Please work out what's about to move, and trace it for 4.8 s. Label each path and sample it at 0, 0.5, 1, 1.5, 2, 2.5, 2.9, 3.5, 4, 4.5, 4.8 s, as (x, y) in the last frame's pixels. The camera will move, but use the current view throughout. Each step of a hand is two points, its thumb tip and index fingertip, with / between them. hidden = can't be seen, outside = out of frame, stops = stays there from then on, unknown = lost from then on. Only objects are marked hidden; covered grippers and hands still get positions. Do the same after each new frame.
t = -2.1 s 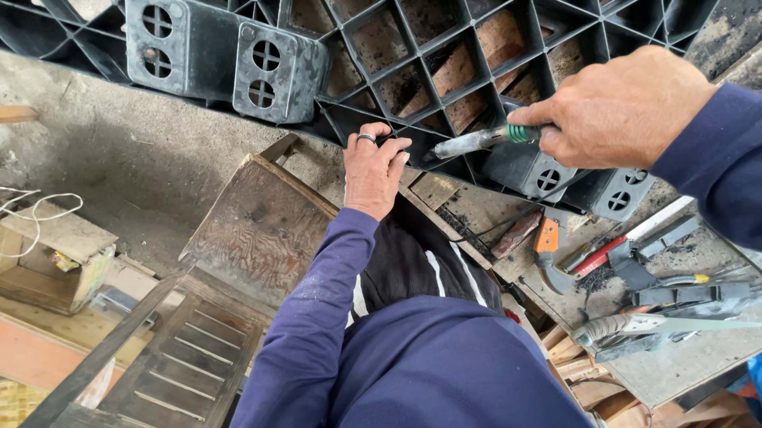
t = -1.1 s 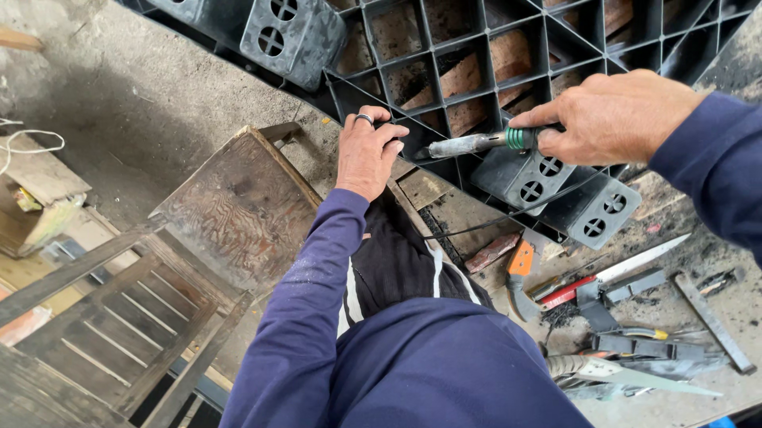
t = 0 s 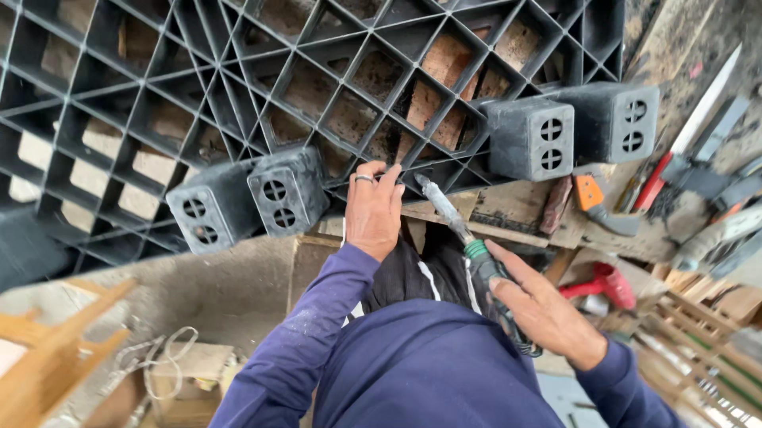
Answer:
soldering iron with green collar: (467, 238) (436, 256) (434, 257) (440, 257) (432, 260) (432, 261) (427, 258) (493, 292) (642, 242) (626, 186) (601, 175)
hand saw with orange and black handle: (587, 190) (587, 190) (587, 190) (587, 190) (587, 190) (587, 190) (587, 190) (587, 190) (587, 190) (587, 190) (612, 208)
left hand: (398, 190)/(396, 168) (394, 185)/(399, 173) (393, 183)/(398, 171) (392, 184)/(397, 172) (390, 182)/(396, 171) (388, 182)/(394, 170) (387, 183)/(393, 171) (405, 167)/(402, 138) (631, 165)/(652, 120) (635, 241)/(616, 215) (610, 221)/(598, 209)
right hand: (490, 282)/(482, 237) (432, 297)/(431, 282) (430, 292)/(429, 282) (434, 300)/(435, 280) (429, 297)/(427, 287) (428, 297)/(427, 282) (423, 294)/(423, 284) (472, 348)/(486, 319) (605, 272)/(619, 258) (586, 235)/(632, 203) (610, 252)/(626, 209)

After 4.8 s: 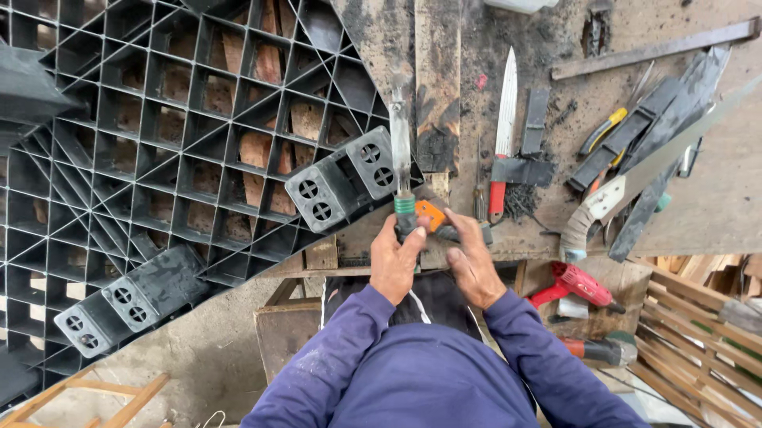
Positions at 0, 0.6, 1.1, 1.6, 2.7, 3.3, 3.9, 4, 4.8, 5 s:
black plastic lattice pallet: (143, 160) (143, 160) (143, 160) (143, 160) (143, 160) (143, 160) (148, 270) (155, 270) (166, 211) (153, 239)
soldering iron with green collar: (404, 190) (424, 157) (443, 184) (454, 202) (457, 196) (460, 178) (321, 134) (322, 128) (261, 238) (241, 287)
hand saw with orange and black handle: (429, 214) (488, 291) (522, 321) (511, 205) (499, 221) (511, 160) stops
left hand: (423, 228)/(421, 218) (430, 205)/(418, 185) (440, 227)/(433, 204) (451, 241)/(444, 222) (454, 238)/(446, 217) (444, 219)/(438, 192) (308, 225)/(237, 241) (310, 218)/(240, 233) (245, 326)/(195, 311) (218, 363)/(166, 346)
right hand: (446, 252)/(447, 210) (510, 333)/(517, 314) (517, 366)/(535, 353) (479, 232)/(505, 234) (477, 256)/(502, 250) (465, 204)/(441, 200) (329, 179)/(320, 153) (329, 172)/(326, 162) (278, 276)/(277, 264) (255, 319)/(253, 305)

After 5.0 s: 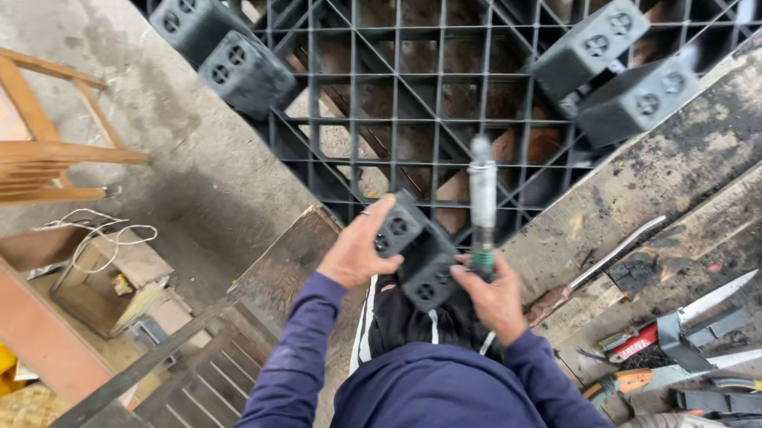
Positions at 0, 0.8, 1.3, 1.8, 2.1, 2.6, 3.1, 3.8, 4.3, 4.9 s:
black plastic lattice pallet: (423, 83) (413, 109) (426, 114) (440, 109) (467, 97) (464, 88) (458, 108) (424, 98) (452, 94) (559, 98)
soldering iron with green collar: (482, 241) (590, 172) (614, 79) (567, 104) (539, 136) (479, 158) (505, 175) (533, 249) (526, 255) (654, 350)
left hand: (400, 259)/(392, 195) (478, 262)/(474, 225) (515, 216)/(508, 193) (490, 223)/(477, 177) (460, 230)/(444, 181) (393, 225)/(391, 178) (423, 207)/(410, 166) (400, 147)/(398, 137) (411, 159)/(411, 152) (694, 278)/outside
right hand: (457, 271)/(464, 258) (548, 193)/(568, 197) (584, 128)/(613, 107) (556, 149)/(589, 135) (533, 176)/(561, 155) (472, 197)/(496, 189) (479, 207)/(492, 191) (506, 275)/(514, 265) (498, 278)/(505, 271) (614, 342)/(616, 338)

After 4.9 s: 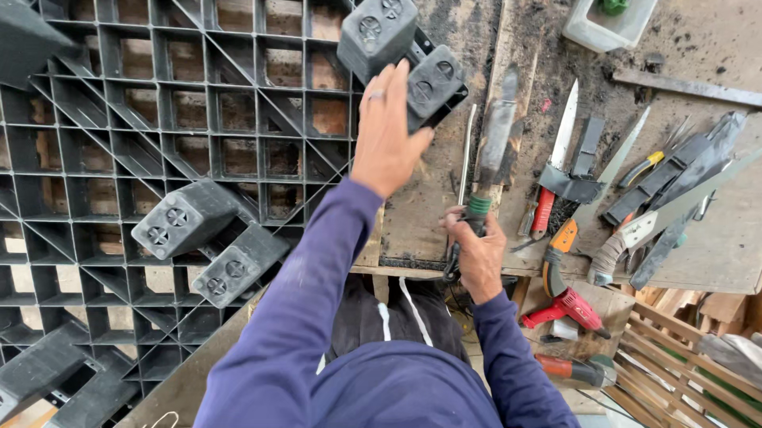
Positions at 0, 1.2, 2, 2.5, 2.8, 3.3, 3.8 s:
black plastic lattice pallet: (179, 155) (205, 186) (177, 149) stops
soldering iron with green collar: (482, 193) (467, 234) (479, 272) (446, 265) (441, 289) (418, 297) (416, 288)
left hand: (427, 130)/(399, 64) (394, 251)/(377, 204) (369, 187)/(359, 181) (386, 143)/(373, 136) (379, 150)/(367, 141) (388, 187)/(391, 150) (400, 156)/(391, 136)
right hand: (453, 219)/(456, 212) (467, 263)/(472, 259) (510, 307)/(492, 287) (477, 284)/(467, 311) (458, 333)/(459, 308) (420, 342)/(436, 297) (418, 333)/(433, 287)

